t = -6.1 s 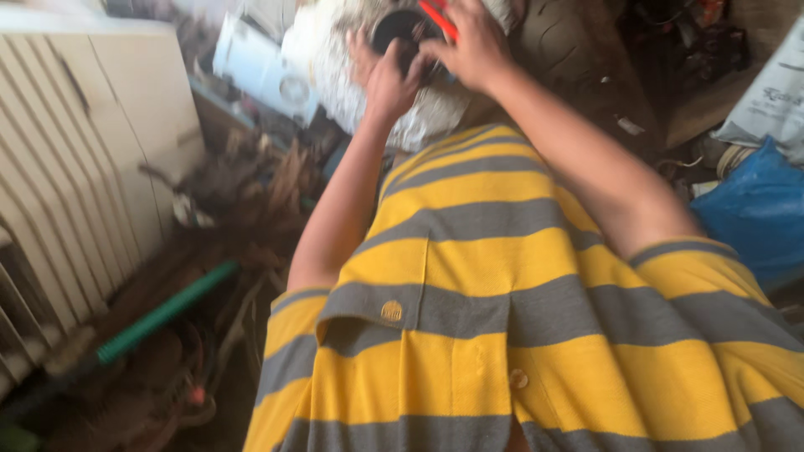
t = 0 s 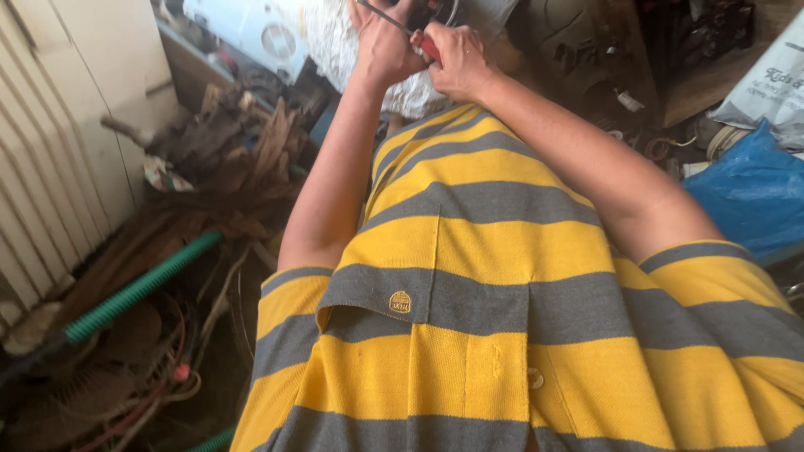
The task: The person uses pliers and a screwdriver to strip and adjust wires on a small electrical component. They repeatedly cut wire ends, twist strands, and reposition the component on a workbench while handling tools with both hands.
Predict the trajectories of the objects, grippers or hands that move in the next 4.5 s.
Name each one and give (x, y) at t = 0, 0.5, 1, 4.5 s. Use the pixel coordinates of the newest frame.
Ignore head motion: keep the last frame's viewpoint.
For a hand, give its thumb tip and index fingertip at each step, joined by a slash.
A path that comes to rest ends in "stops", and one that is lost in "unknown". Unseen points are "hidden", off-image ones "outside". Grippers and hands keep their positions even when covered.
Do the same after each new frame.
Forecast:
red-handled screwdriver: (408, 33) outside outside outside
right hand: (432, 54)/(426, 35) (735, 1)/(712, 2) outside outside

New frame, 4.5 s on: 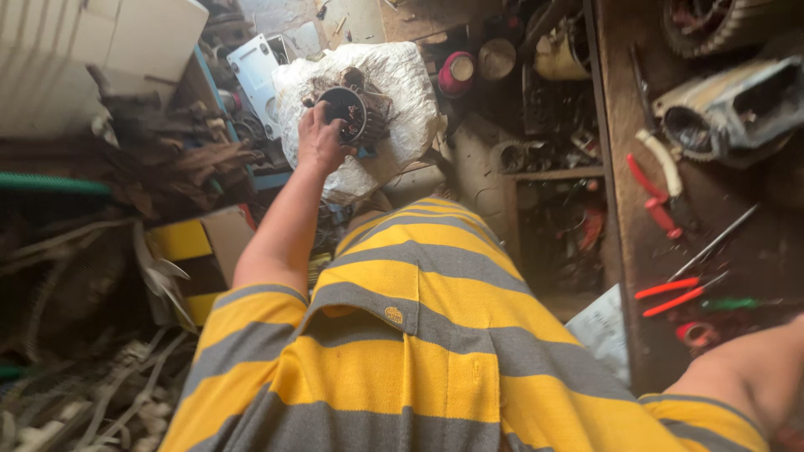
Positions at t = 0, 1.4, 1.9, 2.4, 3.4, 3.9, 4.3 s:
black smartphone: hidden hidden (608, 331) (583, 251) (586, 209) (567, 205) (554, 213)
round finned electric motor housing: (347, 113) (361, 116) (370, 116) (351, 104) (325, 104) (333, 110) (345, 127)
left hand: (352, 154)/(345, 124) (365, 160)/(364, 132) (368, 156)/(363, 127) (348, 144)/(348, 118) (319, 146)/(314, 119) (329, 153)/(325, 125) (341, 156)/(337, 127)

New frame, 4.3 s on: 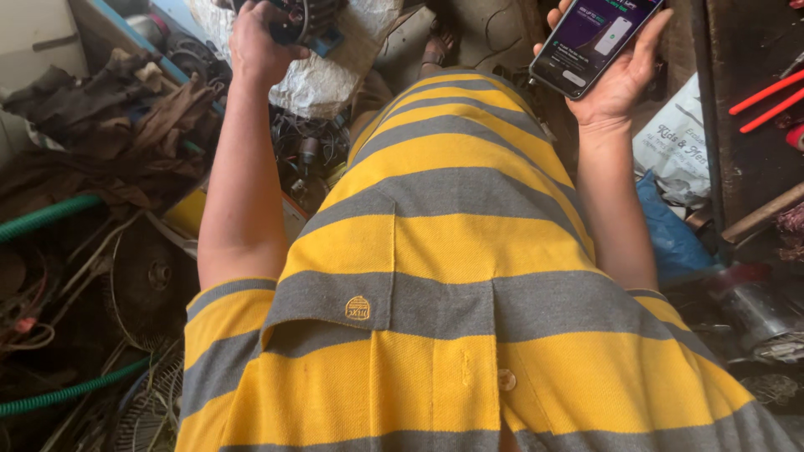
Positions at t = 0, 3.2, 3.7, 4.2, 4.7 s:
round finned electric motor housing: (294, 15) outside stops
left hand: (307, 56)/(285, 18) (337, 42)/(339, 10) (340, 27)/(341, 24) (335, 25)/(341, 18) (323, 29)/(315, 15)

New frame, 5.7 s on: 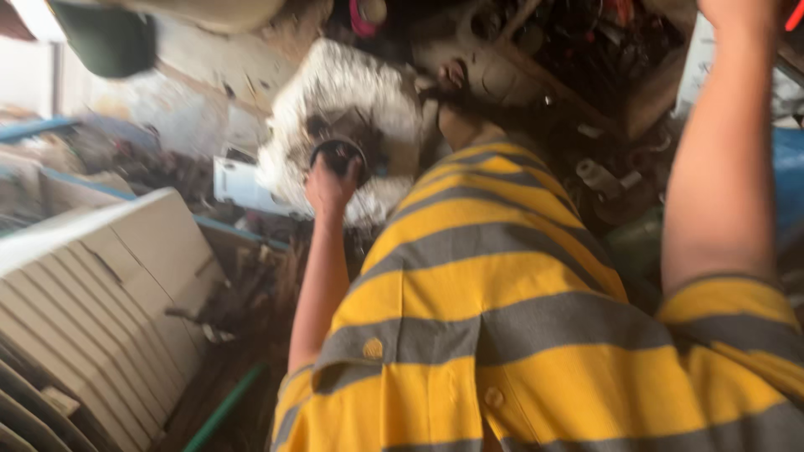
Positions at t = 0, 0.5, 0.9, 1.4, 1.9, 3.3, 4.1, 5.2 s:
red-handled cutting pliers: (796, 16) (796, 16) outside outside (448, 141) (423, 145) (428, 157) (410, 133)
round finned electric motor housing: (340, 151) (336, 155) (336, 156) (338, 152) (355, 137) (381, 134) (373, 144) (376, 143)
left hand: (360, 162)/(334, 159) (360, 171)/(346, 169) (370, 186)/(346, 173) (371, 187)/(349, 165) (384, 168)/(368, 148) (398, 144)/(393, 147) (392, 163)/(388, 162) (398, 160)/(391, 165)

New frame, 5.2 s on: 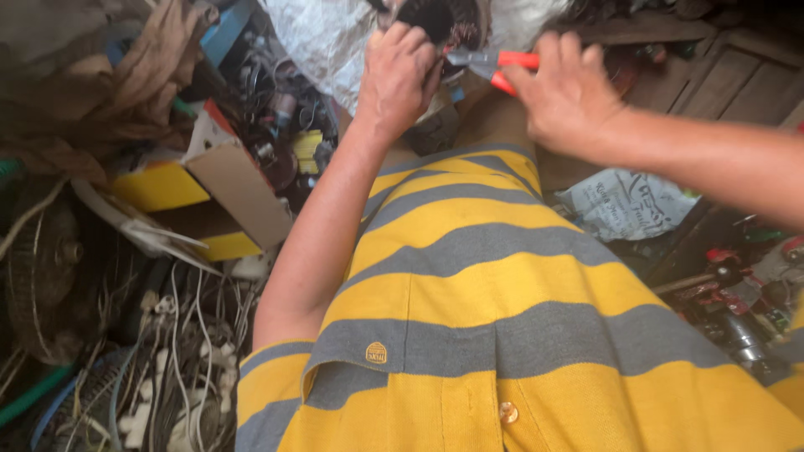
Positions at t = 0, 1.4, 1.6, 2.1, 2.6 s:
red-handled cutting pliers: (498, 67) (499, 82) (491, 81) (502, 61) (506, 79)
right hand: (537, 93)/(509, 75) (508, 81)/(500, 98) (509, 82)/(509, 101) (511, 99)/(517, 75) (515, 83)/(511, 97)

